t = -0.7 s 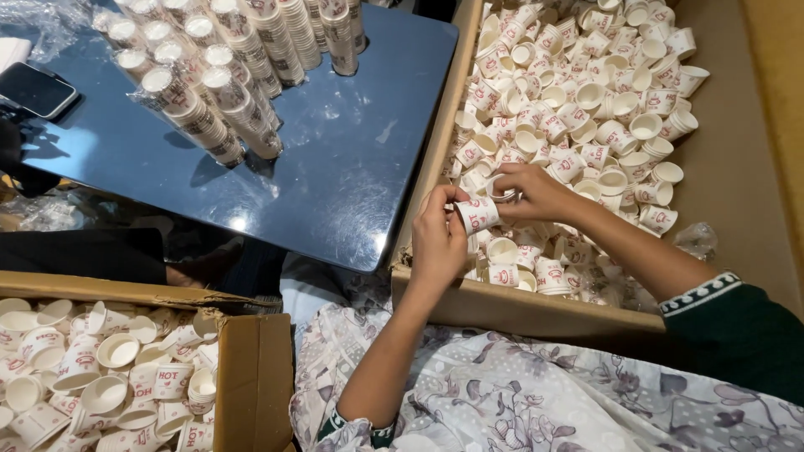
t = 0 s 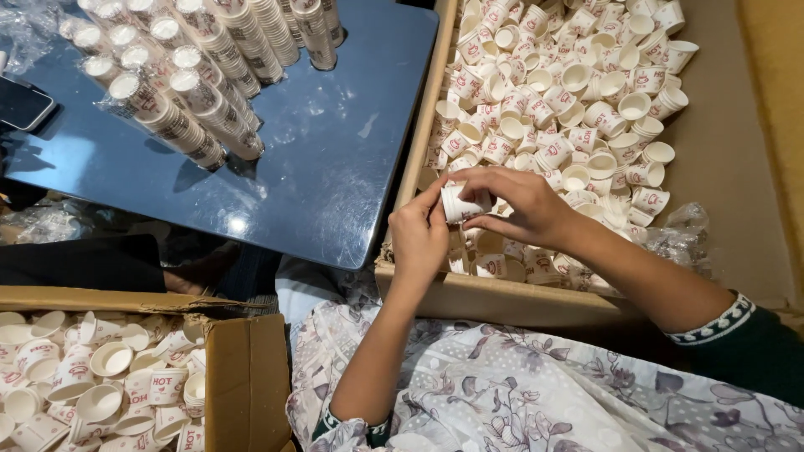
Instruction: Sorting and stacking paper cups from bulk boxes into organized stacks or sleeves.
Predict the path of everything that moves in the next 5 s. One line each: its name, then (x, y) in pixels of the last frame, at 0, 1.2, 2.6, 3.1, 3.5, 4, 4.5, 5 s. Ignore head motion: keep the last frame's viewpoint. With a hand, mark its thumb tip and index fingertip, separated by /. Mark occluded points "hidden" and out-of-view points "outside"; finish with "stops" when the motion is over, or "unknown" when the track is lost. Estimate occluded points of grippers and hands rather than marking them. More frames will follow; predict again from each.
stack of nested white paper cups: (460, 203) (459, 189) (475, 205) (469, 205) (475, 207) (477, 211) (470, 210) (468, 206)
white paper cup with red print: hidden hidden (495, 249) (495, 249) (495, 249) (499, 247) (490, 193) (476, 189)
left hand: (441, 200)/(444, 175) (466, 201)/(449, 188) (480, 218)/(466, 199) (478, 214)/(462, 189) (481, 215)/(467, 196) (485, 220)/(470, 200) (483, 219)/(468, 198) (481, 215)/(463, 194)
right hand: (473, 225)/(464, 182) (498, 178)/(509, 174) (499, 194)/(497, 181) (497, 200)/(485, 176) (493, 197)/(486, 185) (510, 260)/(484, 244) (498, 198)/(506, 191) (493, 193)/(485, 173)

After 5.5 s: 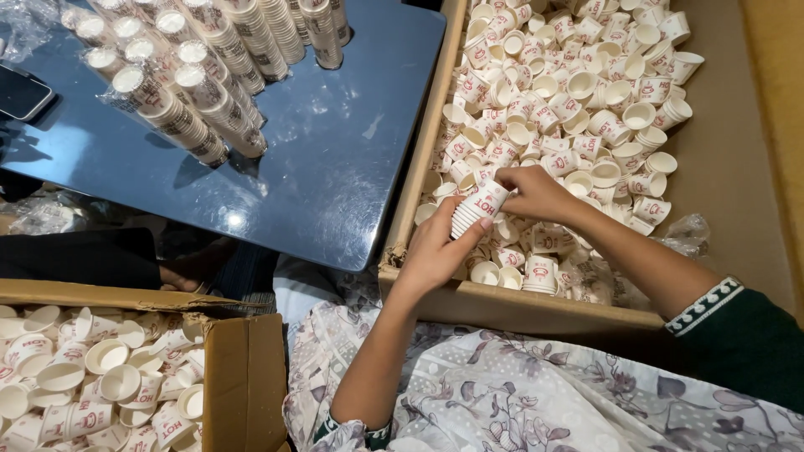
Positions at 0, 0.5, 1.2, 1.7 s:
white paper cup with red print: hidden (500, 150) (497, 156) (477, 176)
left hand: (485, 220)/(468, 198) (482, 216)/(462, 188) (479, 217)/(462, 184) (475, 215)/(460, 176)
right hand: (499, 206)/(499, 194) (518, 176)/(508, 164) (504, 172)/(496, 147) (493, 182)/(486, 151)

